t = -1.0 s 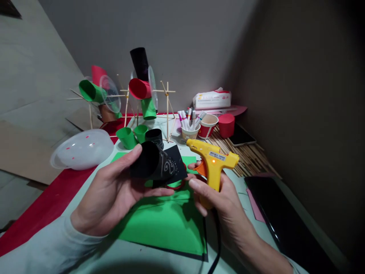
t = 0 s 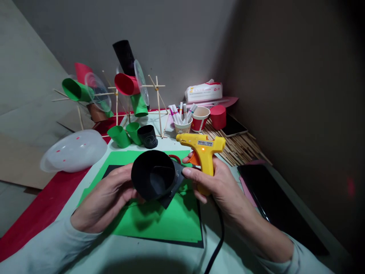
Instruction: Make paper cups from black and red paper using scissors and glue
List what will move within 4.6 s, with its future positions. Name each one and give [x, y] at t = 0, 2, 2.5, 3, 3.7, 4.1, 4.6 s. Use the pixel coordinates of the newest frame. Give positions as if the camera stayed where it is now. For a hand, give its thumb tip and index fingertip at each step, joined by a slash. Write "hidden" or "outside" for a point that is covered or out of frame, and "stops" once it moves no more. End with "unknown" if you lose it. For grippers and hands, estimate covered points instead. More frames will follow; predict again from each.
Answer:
black paper cup with square base: [157, 177] [134, 201] [143, 194] [140, 190] [124, 175] [121, 164] [126, 173]
yellow hot glue gun: [203, 149] [214, 181] [204, 176] [201, 171] [195, 171] [191, 171] [190, 167]
left hand: [149, 171]/[146, 175] [120, 174]/[118, 187] [121, 172]/[122, 184] [121, 170]/[122, 177] [119, 168]/[116, 165] [122, 170]/[116, 160] [127, 173]/[118, 175]
right hand: [182, 164]/[188, 162] [205, 200]/[196, 177] [197, 195]/[189, 175] [195, 189]/[186, 173] unknown

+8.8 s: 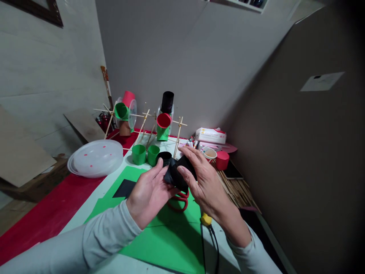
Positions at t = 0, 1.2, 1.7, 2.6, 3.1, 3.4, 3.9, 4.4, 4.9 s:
black paper cup with square base: [179, 174] [166, 181] [163, 182] [168, 172] [164, 176] [170, 178] [168, 205] [174, 199] [187, 162]
left hand: [163, 159]/[183, 159] [162, 159]/[175, 154] [164, 162]/[174, 156] [157, 153]/[175, 153] [165, 162]/[175, 151] [161, 154]/[181, 157] [173, 160]/[200, 192] [182, 163]/[202, 181] [176, 159]/[179, 153]
right hand: [179, 167]/[177, 149] [155, 202]/[164, 151] [154, 194]/[158, 153] [195, 176]/[190, 139] [156, 192]/[160, 155] [206, 163]/[192, 144] [192, 174]/[181, 178] [189, 173]/[187, 181] [202, 159]/[206, 166]

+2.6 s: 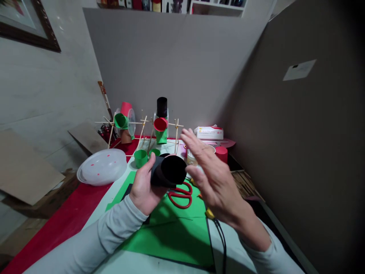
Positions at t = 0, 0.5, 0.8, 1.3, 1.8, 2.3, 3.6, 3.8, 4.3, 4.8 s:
black paper cup with square base: [168, 171] [164, 174] [170, 177] [168, 197] [172, 192] [183, 159] [163, 149] [163, 148] [156, 144] [155, 143]
left hand: [156, 154]/[173, 154] [164, 162]/[172, 151] [160, 155]/[179, 156] [170, 159]/[195, 184] [176, 160]/[197, 174] [172, 157]/[175, 152] [171, 158]/[161, 143] [171, 158]/[162, 142] [160, 149]/[159, 140] [155, 151]/[156, 139]
right hand: [186, 168]/[180, 137] [156, 187]/[157, 155] [195, 156]/[183, 141] [185, 167]/[178, 173] [185, 169]/[184, 176] [196, 155]/[201, 161] [175, 165]/[171, 168] [171, 168]/[174, 178] [187, 161]/[191, 172] [229, 134]/[232, 154]

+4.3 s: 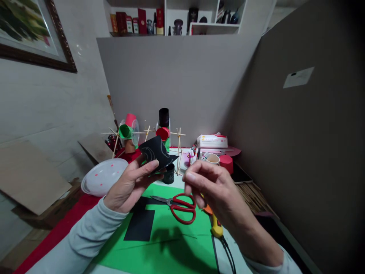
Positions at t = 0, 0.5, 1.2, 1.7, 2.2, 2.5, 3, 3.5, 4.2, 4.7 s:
black paper cup with square base: [156, 155] [155, 153] [166, 161] [168, 172] [183, 188] [193, 204] [199, 201] [205, 206] [209, 202] [195, 190]
left hand: [160, 160]/[159, 150] [154, 162]/[156, 149] [168, 169]/[168, 158] [169, 189]/[172, 166] [181, 204]/[183, 177] [190, 215]/[195, 189] [193, 206]/[197, 188] [197, 211]/[205, 198] [195, 198]/[192, 204] [189, 199]/[185, 199]
right hand: [185, 172]/[190, 184] [227, 145]/[232, 165] [164, 186]/[163, 183] [183, 205]/[188, 216] [209, 192]/[205, 200] [206, 202]/[205, 196] [212, 203]/[207, 199] [216, 202]/[207, 199] [217, 198]/[218, 206] [223, 186]/[212, 196]

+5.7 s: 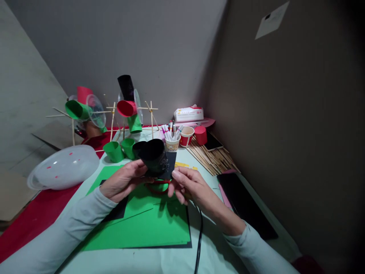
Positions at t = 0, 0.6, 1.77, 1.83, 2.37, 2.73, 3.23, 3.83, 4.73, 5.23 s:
black paper cup with square base: [156, 159] [160, 167] [154, 164] [156, 168] [164, 178] [165, 182] [155, 179] [163, 188] [163, 193] [146, 223]
right hand: [170, 172]/[172, 182] [177, 163]/[178, 178] [185, 156]/[180, 173] [186, 155]/[180, 170] [181, 163]/[180, 188] [175, 167]/[177, 190] [168, 179]/[173, 196] [176, 170]/[167, 170] [174, 174]/[166, 163] [152, 207]/[147, 182]

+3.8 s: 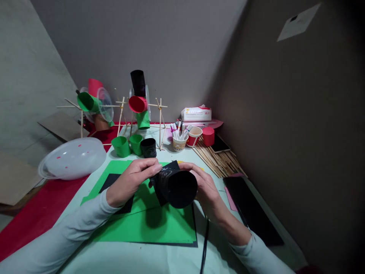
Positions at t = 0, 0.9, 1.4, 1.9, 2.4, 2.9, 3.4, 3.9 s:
black paper cup with square base: [174, 186] [173, 191] [157, 220] [161, 211] [159, 208] [162, 200] [175, 176] [152, 174]
left hand: [165, 164]/[153, 177] [159, 160]/[160, 178] [144, 197]/[138, 213] [145, 200]/[142, 211] [145, 197]/[143, 207] [146, 194]/[148, 191] [129, 177]/[127, 171] [106, 169]/[106, 164]
right hand: [188, 170]/[178, 169] [186, 174]/[176, 162] [166, 205]/[157, 179] [169, 196]/[162, 174] [169, 192]/[163, 174] [171, 180]/[164, 172] [186, 163]/[180, 164] [160, 157]/[159, 165]

